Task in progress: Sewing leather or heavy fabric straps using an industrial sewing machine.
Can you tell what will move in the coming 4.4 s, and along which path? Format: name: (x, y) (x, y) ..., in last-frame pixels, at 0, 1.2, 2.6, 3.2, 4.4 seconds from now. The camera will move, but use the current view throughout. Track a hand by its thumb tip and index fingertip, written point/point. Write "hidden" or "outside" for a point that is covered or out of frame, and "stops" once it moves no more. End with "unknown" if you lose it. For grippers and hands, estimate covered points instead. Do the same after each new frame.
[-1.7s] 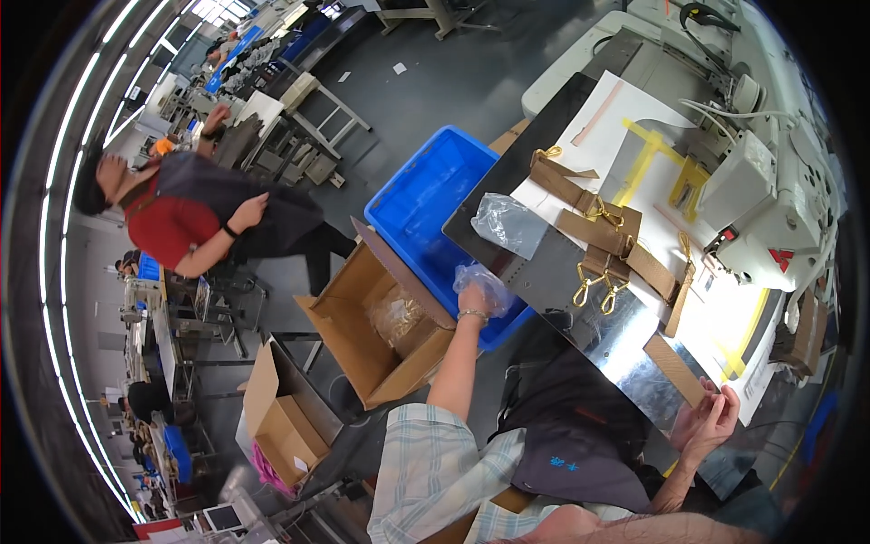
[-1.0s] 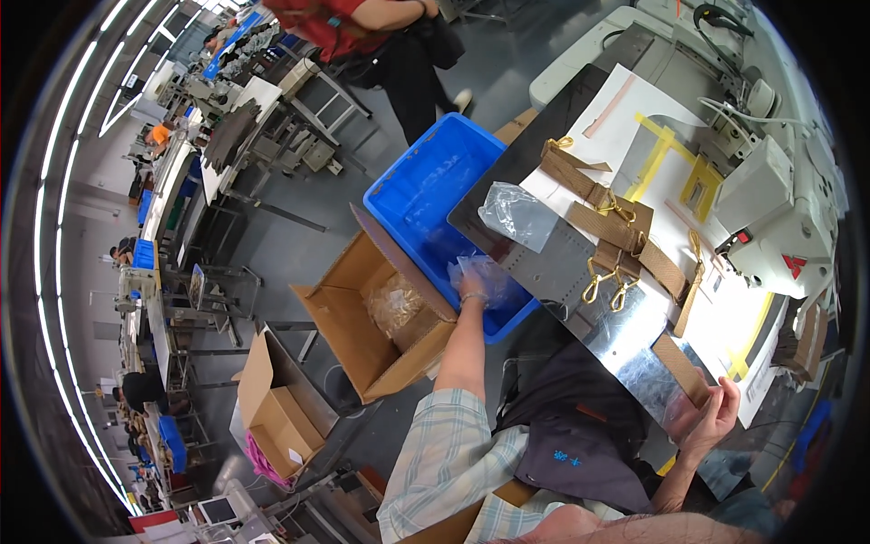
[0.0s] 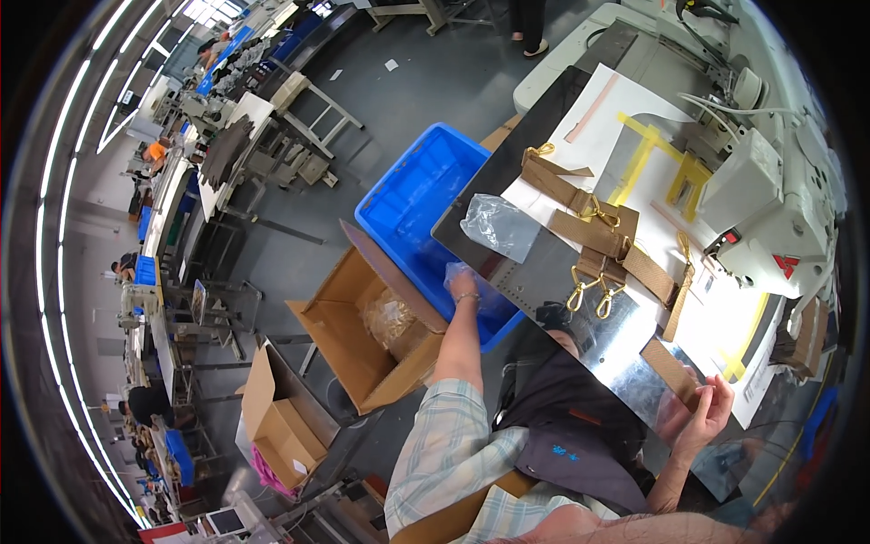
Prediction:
large clear plastic bag: (461, 277) (478, 291) (466, 295) stops
small clear plastic bag: hidden hidden (526, 369) (595, 341) (615, 316)
gold snap hook: hidden hidden (527, 362) (593, 326) (580, 299)
left hand: (468, 269)/(470, 268) (471, 296)/(470, 297) (533, 345)/(529, 333) (603, 304)/(605, 293) (575, 302)/(575, 297)
right hand: (709, 389)/(715, 376) (569, 421)/(559, 415) (581, 404)/(584, 377) (613, 333)/(608, 336) (602, 330)/(622, 299)

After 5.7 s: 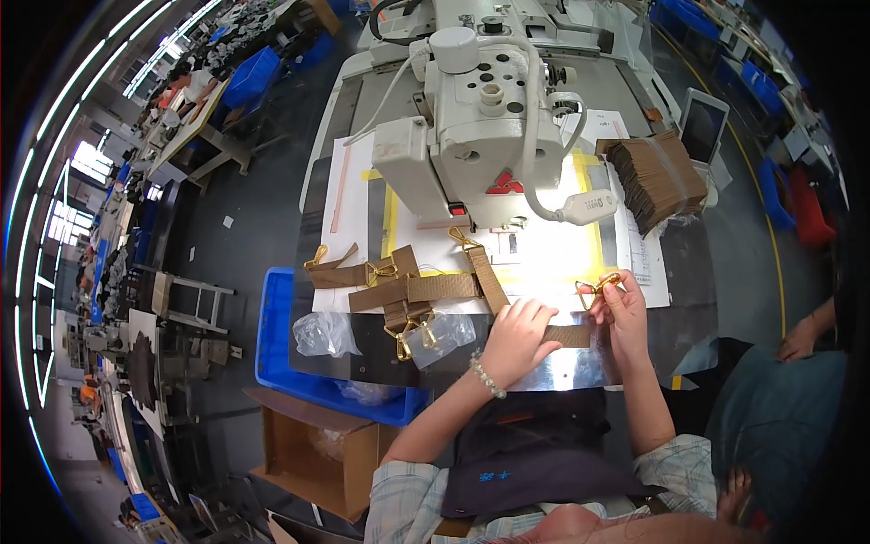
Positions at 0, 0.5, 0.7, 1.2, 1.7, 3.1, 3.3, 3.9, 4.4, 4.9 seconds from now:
gold snap hook: (597, 288) (596, 293) (588, 300) (578, 305) (567, 314) (549, 303) (551, 305) (550, 302) (542, 253) (529, 251)
brown webbing strap: (555, 336) (547, 324) (538, 323) (536, 314) (532, 315) (585, 340) (594, 324) (591, 312) (576, 256) (557, 248)
brown strap with gold hook: (487, 279) (487, 279) (487, 279) (487, 279) (487, 279) (487, 279) (487, 279) (487, 279) (461, 263) (451, 259)
brown strap with gold hook: (440, 287) (440, 287) (440, 287) (440, 287) (440, 287) (440, 287) (440, 287) (440, 287) (416, 294) (411, 293)
left hand: (551, 339)/(550, 317) (552, 329)/(561, 318) (548, 321)/(560, 305) (551, 304)/(539, 305) (548, 305)/(537, 306) (545, 301)/(547, 296) (543, 300)/(541, 299) (539, 299)/(533, 293) (504, 304)/(497, 282) (509, 275)/(497, 266)
right hand: (605, 285)/(601, 284) (608, 291)/(604, 287) (599, 297)/(596, 292) (584, 309)/(584, 302) (572, 318)/(573, 308) (570, 301)/(570, 293) (573, 297)/(566, 289) (555, 307)/(557, 284) (553, 258)/(549, 251) (539, 255)/(537, 234)

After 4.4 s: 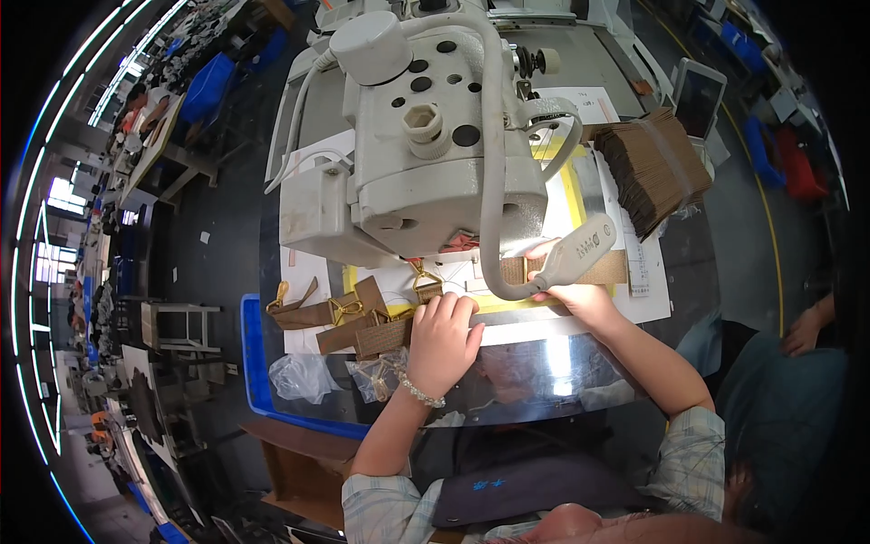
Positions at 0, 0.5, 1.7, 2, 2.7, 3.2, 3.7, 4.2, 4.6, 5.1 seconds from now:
gold snap hook: (525, 269) (509, 271) (509, 268) (504, 268) hidden hidden hidden hidden hidden hidden
brown webbing strap: (564, 269) (541, 263) (537, 256) (535, 256) (530, 263) (539, 263) (534, 272) (530, 287) (528, 295) (526, 293)
brown strap with gold hook: (431, 295) (419, 294) (449, 326) (453, 325) (453, 319) (460, 325) (467, 331) stops
brown strap with gold hook: (385, 336) (377, 339) (382, 327) (382, 327) (382, 327) (382, 327) (382, 327) (376, 318) (376, 317) (380, 310)
left hand: (485, 330)/(475, 307) (487, 301)/(473, 290) (486, 287)/(485, 272) (487, 289)/(487, 268) (492, 296)/(493, 267) (480, 298)/(487, 269) (474, 302)/(478, 275) (463, 298)/(470, 282) (461, 297)/(468, 282) (478, 307)/(483, 277)
right hand: (537, 276)/(532, 266) (521, 277)/(517, 249) (511, 273)/(515, 262) (506, 267)/(512, 258) (503, 271)/(514, 259) (512, 270)/(512, 255) (512, 276)/(510, 260) (503, 268)/(518, 263) (499, 267)/(523, 259) (510, 277)/(509, 265)

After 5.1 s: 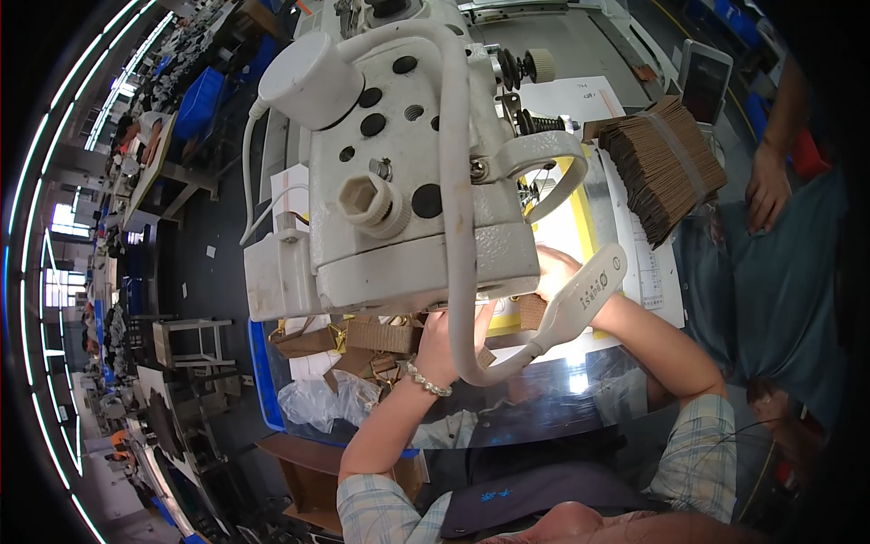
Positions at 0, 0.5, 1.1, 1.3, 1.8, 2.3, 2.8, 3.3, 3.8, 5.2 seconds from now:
brown webbing strap: (531, 311) (537, 294) (537, 307) (537, 308) (552, 315) (540, 307) (544, 309) (544, 305) (555, 304) (554, 320)
brown strap with gold hook: (381, 336) (384, 337) (384, 337) (384, 337) (384, 338) (377, 336) (370, 325) (366, 318) stops
left hand: (482, 325)/(486, 294) (486, 327)/(494, 283) (491, 331)/(490, 291) (491, 333)/(488, 293) (493, 326)/(494, 302) (484, 325)/(489, 301) (471, 320)/(488, 300) (474, 315)/(491, 298) (475, 316)/(486, 303) (461, 320)/(467, 314)
right hand: (514, 294)/(513, 282) (517, 293)/(519, 280) (516, 294)/(506, 279) (518, 297)/(518, 285) (529, 302)/(517, 287) (521, 290)/(514, 271) (519, 287)/(514, 266) (532, 292)/(514, 276) (533, 296)/(513, 284) (525, 289)/(518, 270)

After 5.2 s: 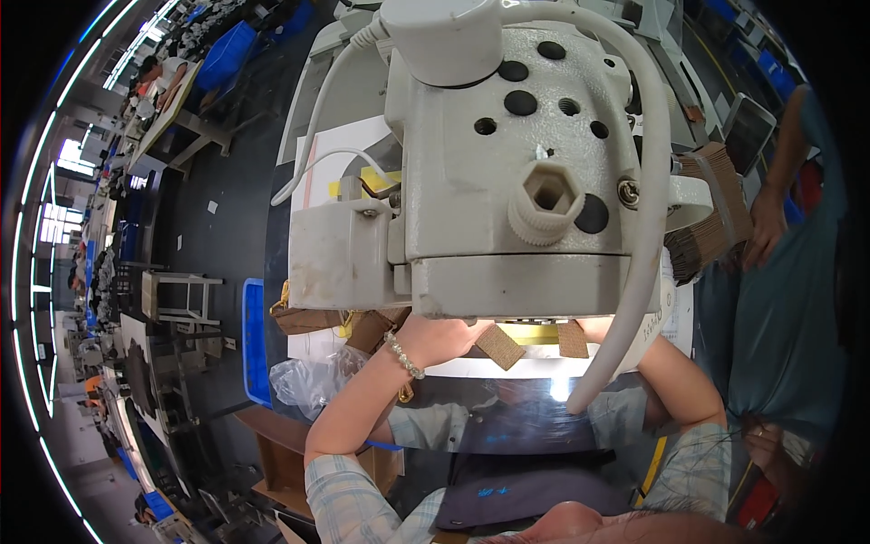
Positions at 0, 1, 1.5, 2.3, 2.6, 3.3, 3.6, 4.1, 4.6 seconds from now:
brown webbing strap: (572, 336) (578, 329) (593, 307) (596, 304) (598, 302) (595, 304) (597, 307) (583, 306) (570, 305)
left hand: (481, 321)/(486, 316) (492, 311)/(524, 303) (504, 323)/(516, 307) (495, 312)/(523, 300) (495, 312)/(520, 302) (496, 315)/(522, 302) (493, 316)/(519, 302) (500, 316)/(519, 301) (505, 322)/(522, 306)
right hand: (549, 300)/(545, 280) (564, 312)/(557, 292) (563, 314)/(559, 290) (569, 320)/(564, 300) (562, 346)/(553, 293) (560, 320)/(560, 295) (554, 327)/(554, 307) (554, 306)/(560, 291) (552, 306)/(558, 294)

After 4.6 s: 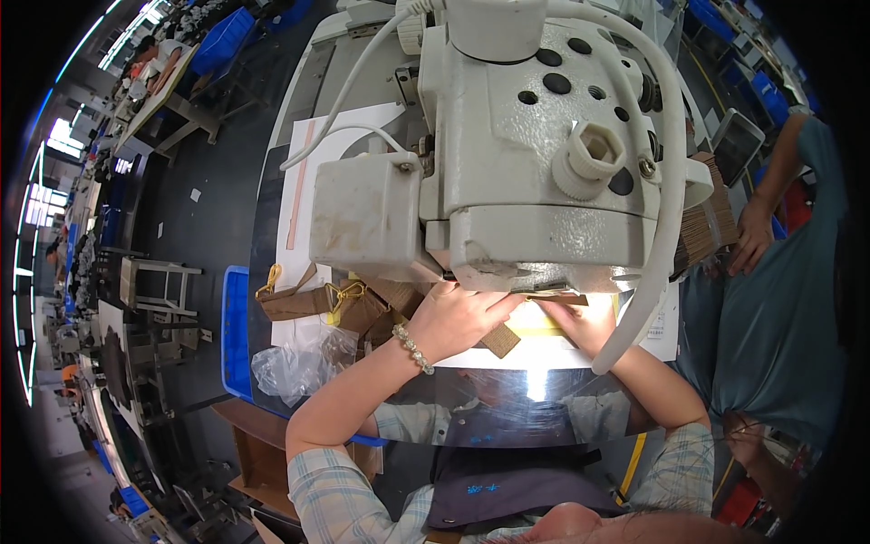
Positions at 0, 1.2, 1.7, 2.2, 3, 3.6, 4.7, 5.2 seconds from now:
brown webbing strap: (560, 299) (537, 293) (536, 295) (530, 295) (533, 292) hidden hidden hidden
right hand: (542, 301)/(548, 289) (553, 311)/(551, 306) (552, 312)/(551, 305) (553, 317)/(533, 297) (558, 316)/(527, 295) (564, 315)/(542, 300) (544, 319)/(526, 296) (542, 323)/(525, 293)

